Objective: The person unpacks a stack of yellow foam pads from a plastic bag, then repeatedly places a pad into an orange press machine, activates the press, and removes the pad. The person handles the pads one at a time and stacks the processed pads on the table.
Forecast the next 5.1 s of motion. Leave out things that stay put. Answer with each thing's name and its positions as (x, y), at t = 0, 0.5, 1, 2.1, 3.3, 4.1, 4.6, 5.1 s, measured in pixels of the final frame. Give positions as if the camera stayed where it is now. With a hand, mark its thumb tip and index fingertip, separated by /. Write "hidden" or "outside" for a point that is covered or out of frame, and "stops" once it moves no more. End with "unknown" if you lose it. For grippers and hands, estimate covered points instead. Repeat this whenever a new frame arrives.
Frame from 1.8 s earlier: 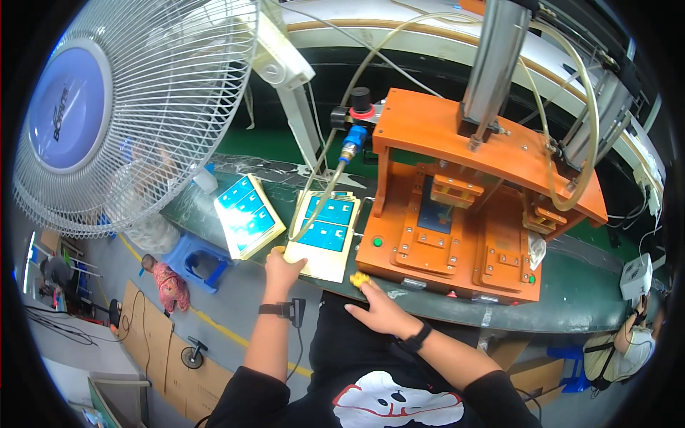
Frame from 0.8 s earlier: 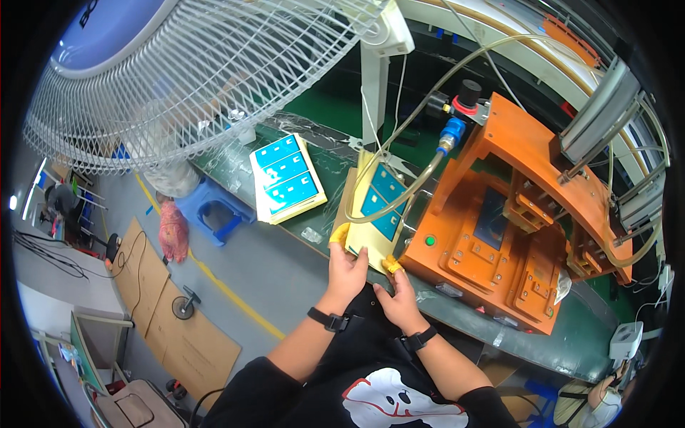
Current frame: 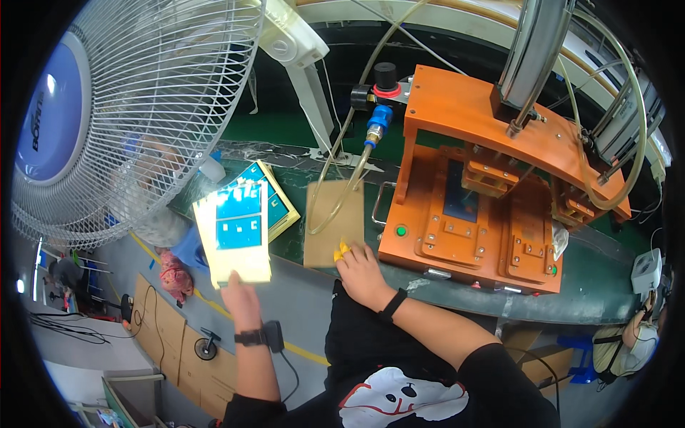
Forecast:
yellow sheet stack with two blue films: (236, 232) (239, 207) (243, 202) (301, 223) (336, 224) (334, 224) (323, 217) (334, 218)
yellow sheet stack with three blue films: (273, 200) (273, 200) (273, 200) (330, 231) (343, 218) (343, 220) (338, 216) hidden
brown cardboard sheet: (333, 223) (441, 330) (498, 423) hidden hidden hidden hidden hidden
blue film pad: (239, 231) (241, 208) (246, 196) (298, 226) (336, 224) (331, 223) (321, 218) (334, 216)
left hand: (234, 270)/(231, 262) (227, 236)/(230, 231) (221, 230)/(222, 238) (282, 197)/(280, 194) (328, 272)/(314, 230) (331, 275)/(308, 242) (325, 280)/(303, 229) (347, 252)/(338, 226)
right hand: (344, 274)/(341, 262) (470, 347)/(470, 337) outside (480, 391)/(487, 390) (392, 310)/(394, 291) (351, 299)/(356, 279) (447, 335)/(442, 325) (566, 214)/(573, 205)

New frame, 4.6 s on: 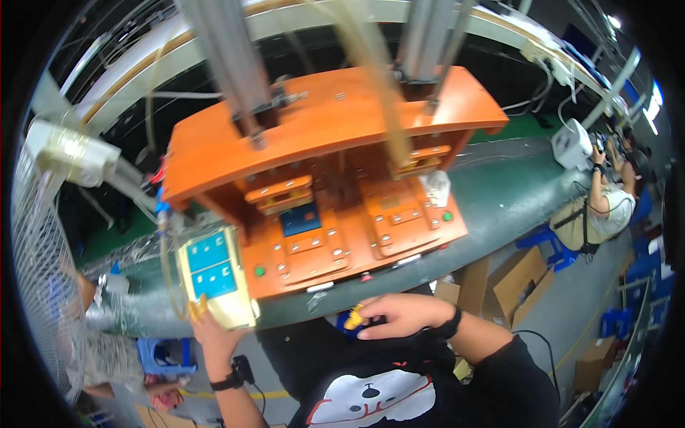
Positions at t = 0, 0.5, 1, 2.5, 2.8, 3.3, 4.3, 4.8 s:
yellow sheet stack with three blue films: (221, 275) hidden hidden hidden hidden hidden hidden (216, 292)
blue film pad: (214, 280) (214, 279) (214, 279) (214, 279) (214, 279) (214, 279) (149, 279) (305, 390)
left hand: (247, 332)/(203, 300) (237, 307)/(219, 288) (262, 259)/(251, 242) (274, 253)/(264, 241) (280, 281)/(266, 261) (249, 288)/(234, 268) (127, 277)/(123, 276) (283, 383)/(282, 365)
right hand: (363, 339)/(357, 329) (450, 149)/(454, 135) (457, 145)/(457, 135) (310, 284)/(305, 247) (312, 317)/(304, 291) (308, 356)/(303, 345) (276, 340)/(261, 322) (328, 272)/(327, 258)

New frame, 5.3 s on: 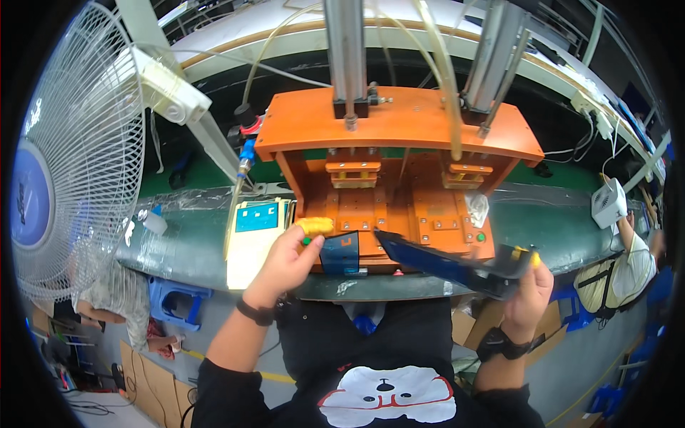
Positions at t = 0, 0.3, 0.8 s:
black plastic phone frame: (455, 265) (526, 263) (524, 256)
blue film pad: (339, 253) (351, 224) (354, 194)
blue film pad: (439, 263) (520, 258) (519, 248)
left hand: (320, 240)/(325, 228) (332, 191)/(335, 180) (333, 176)/(337, 158)
right hand: (525, 263)/(514, 256) (549, 299)/(545, 292) (539, 297)/(536, 291)

